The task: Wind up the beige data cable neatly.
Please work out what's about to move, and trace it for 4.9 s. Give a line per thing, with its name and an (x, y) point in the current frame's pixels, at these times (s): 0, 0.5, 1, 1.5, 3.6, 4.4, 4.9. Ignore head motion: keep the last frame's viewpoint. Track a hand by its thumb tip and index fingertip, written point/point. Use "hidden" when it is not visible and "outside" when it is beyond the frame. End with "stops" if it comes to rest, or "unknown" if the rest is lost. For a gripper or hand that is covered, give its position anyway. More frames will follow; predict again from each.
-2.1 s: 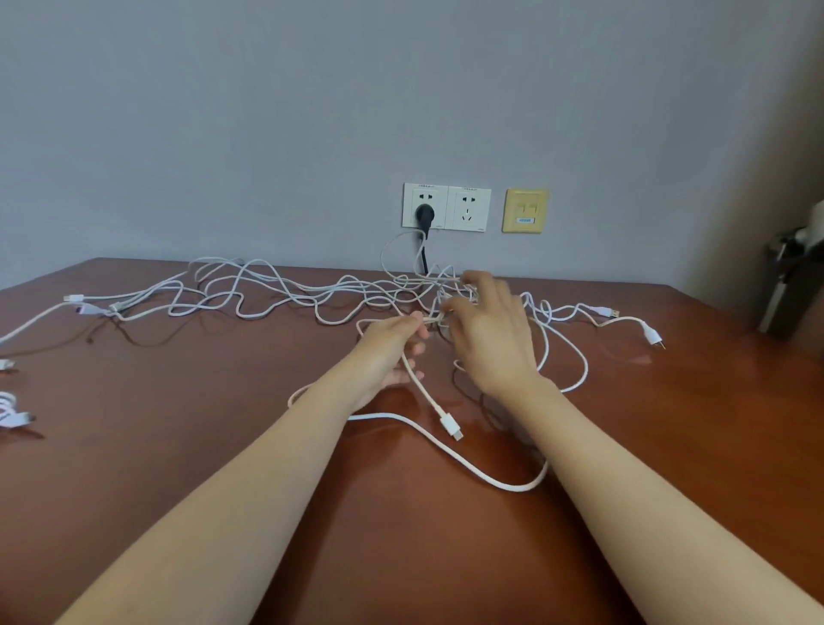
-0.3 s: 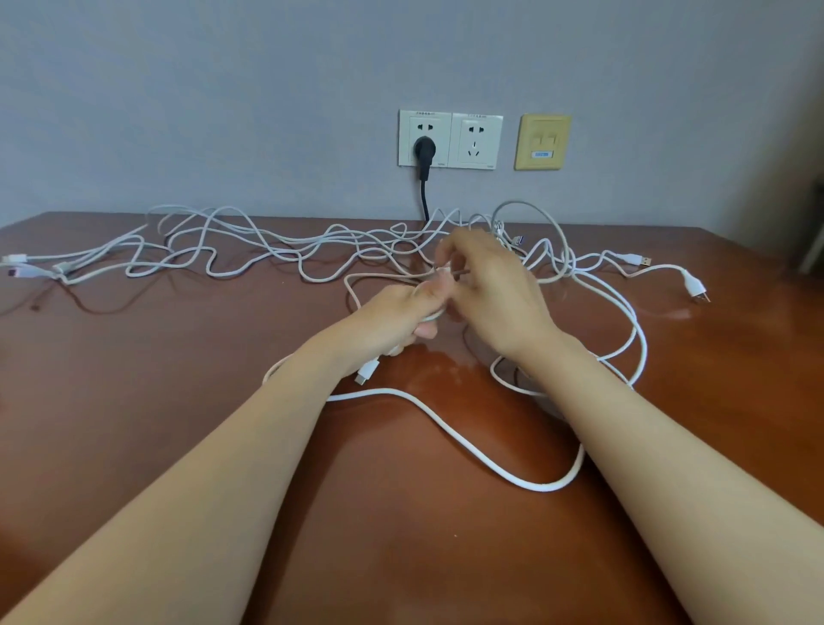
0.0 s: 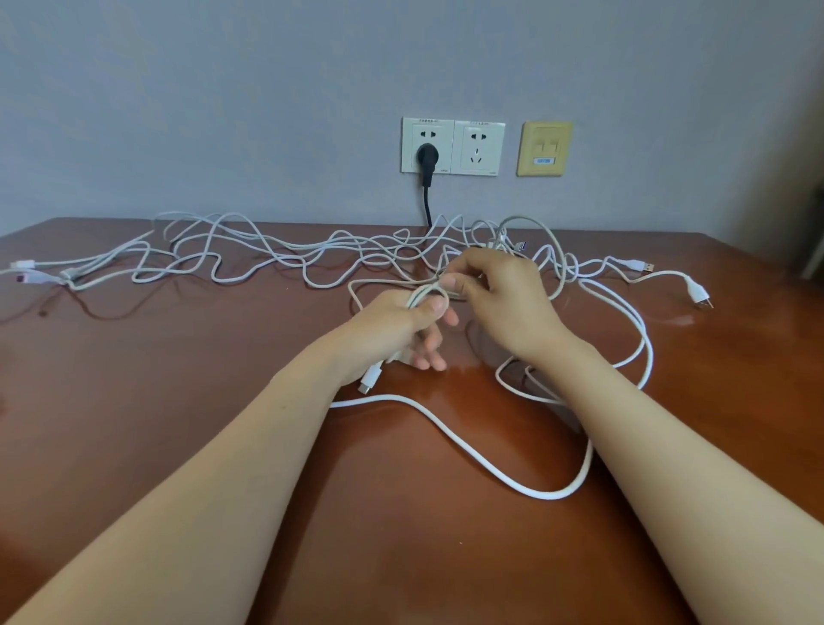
off-white data cable: (420, 302) (385, 274) (387, 277) (387, 288) (420, 299) (398, 270) (399, 272)
left hand: (443, 293)/(454, 321) (393, 260)/(415, 279) (407, 268)/(427, 289) (395, 251)/(417, 277) (460, 310)/(454, 318) (411, 266)/(425, 283) (408, 265)/(424, 286)
right hand: (444, 273)/(443, 281) (443, 275)/(434, 270) (416, 303)/(408, 304) (403, 298)/(412, 304) (435, 293)/(443, 287) (430, 290)/(432, 301) (423, 290)/(430, 313)

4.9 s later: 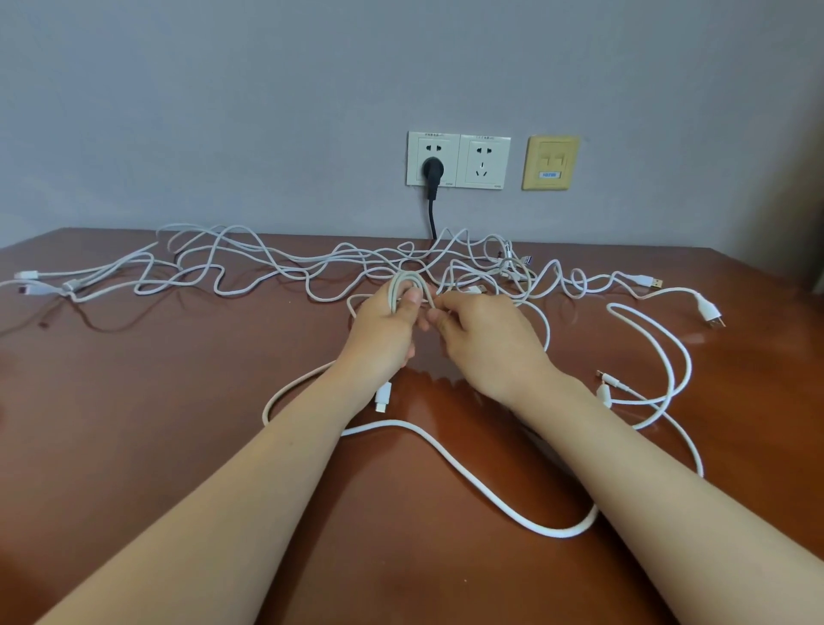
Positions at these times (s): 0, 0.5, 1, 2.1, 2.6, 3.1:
off-white data cable: (403, 287) (401, 282) (356, 292) (401, 325) (434, 340) (421, 342)
left hand: (412, 281)/(428, 302) (415, 277)/(443, 294) (340, 235)/(364, 252) (403, 245)/(434, 305) (475, 393)/(466, 382) (442, 309)/(447, 336)
right hand: (427, 307)/(435, 330) (427, 314)/(422, 320) (414, 299)/(439, 325) (384, 332)/(405, 300) (413, 361)/(437, 346) (455, 307)/(451, 325)

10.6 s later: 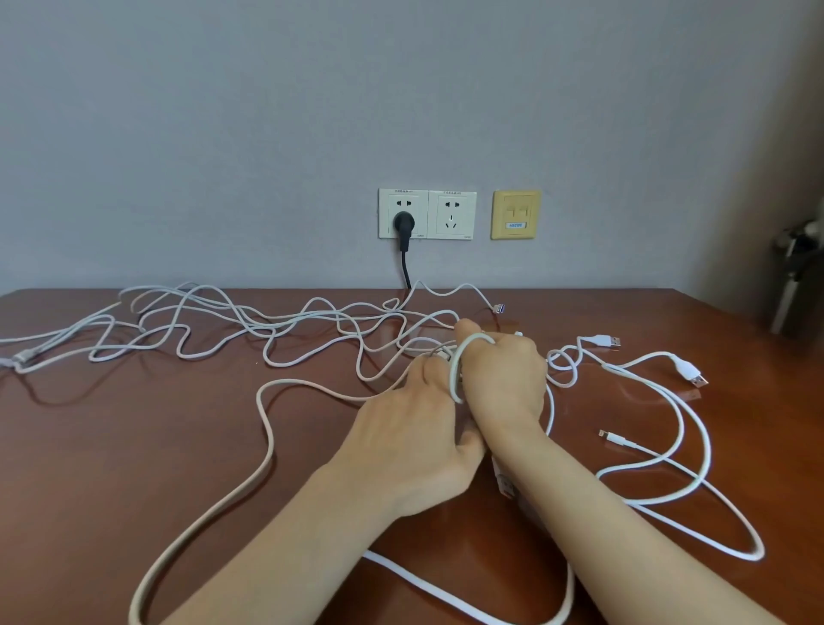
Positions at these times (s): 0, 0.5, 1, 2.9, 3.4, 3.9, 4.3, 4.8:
off-white data cable: (458, 363) (454, 359) (427, 349) (339, 318) (330, 322) (441, 365) (454, 364) (464, 378)
left hand: (458, 405)/(446, 356) (454, 366)/(452, 376) (410, 348)/(426, 389) (331, 307)/(326, 350) (334, 316)/(323, 334) (437, 367)/(444, 339) (456, 367)/(443, 358) (482, 396)/(466, 379)

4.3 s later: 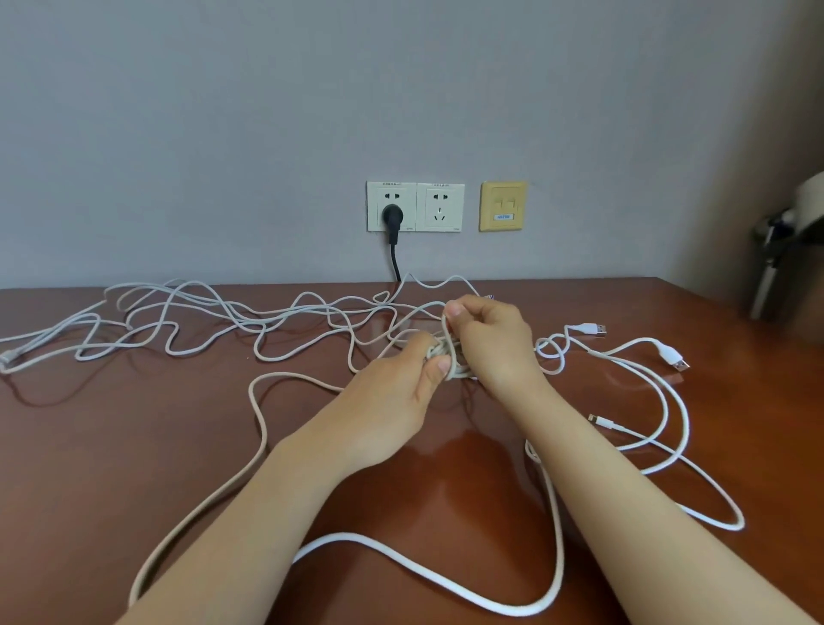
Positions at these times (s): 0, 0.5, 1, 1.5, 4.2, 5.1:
off-white data cable: (444, 354) (454, 367) (450, 329) (368, 324) (398, 310) (408, 334)
left hand: (446, 357)/(433, 349) (472, 384)/(456, 369) (448, 334)/(457, 356) (368, 322)/(350, 344) (397, 298)/(402, 323) (404, 320)/(418, 303)
right hand: (451, 305)/(448, 335) (450, 312)/(440, 333) (414, 351)/(438, 375) (371, 349)/(377, 361) (406, 297)/(392, 292) (402, 334)/(422, 345)

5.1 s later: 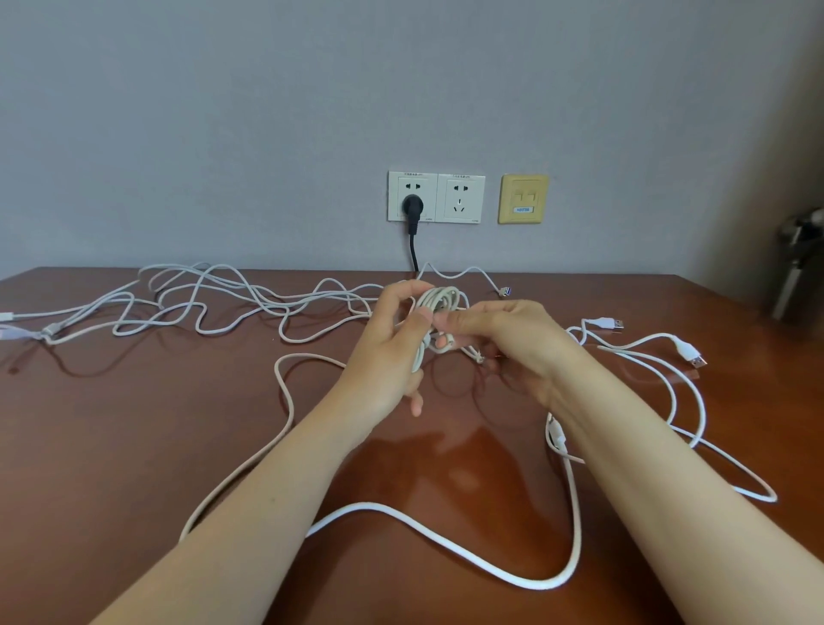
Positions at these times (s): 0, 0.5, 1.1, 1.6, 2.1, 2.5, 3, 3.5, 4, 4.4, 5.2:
off-white data cable: (433, 320) (434, 325) (428, 323) (427, 318) (430, 333) (416, 338) (411, 336) (355, 317) (148, 303) outside outside
left hand: (428, 306)/(443, 290) (435, 303)/(452, 290) (426, 305)/(444, 290) (421, 306)/(418, 298) (436, 336)/(438, 318) (426, 348)/(410, 323) (405, 348)/(401, 310) (349, 337)/(360, 294) (138, 329)/(162, 280) outside outside
right hand: (427, 320)/(447, 330) (441, 292)/(444, 304) (436, 304)/(428, 312) (433, 320)/(429, 312) (441, 348)/(423, 312) (425, 341)/(420, 318) (418, 346)/(423, 323) (360, 341)/(374, 310) (163, 324)/(181, 292) outside outside

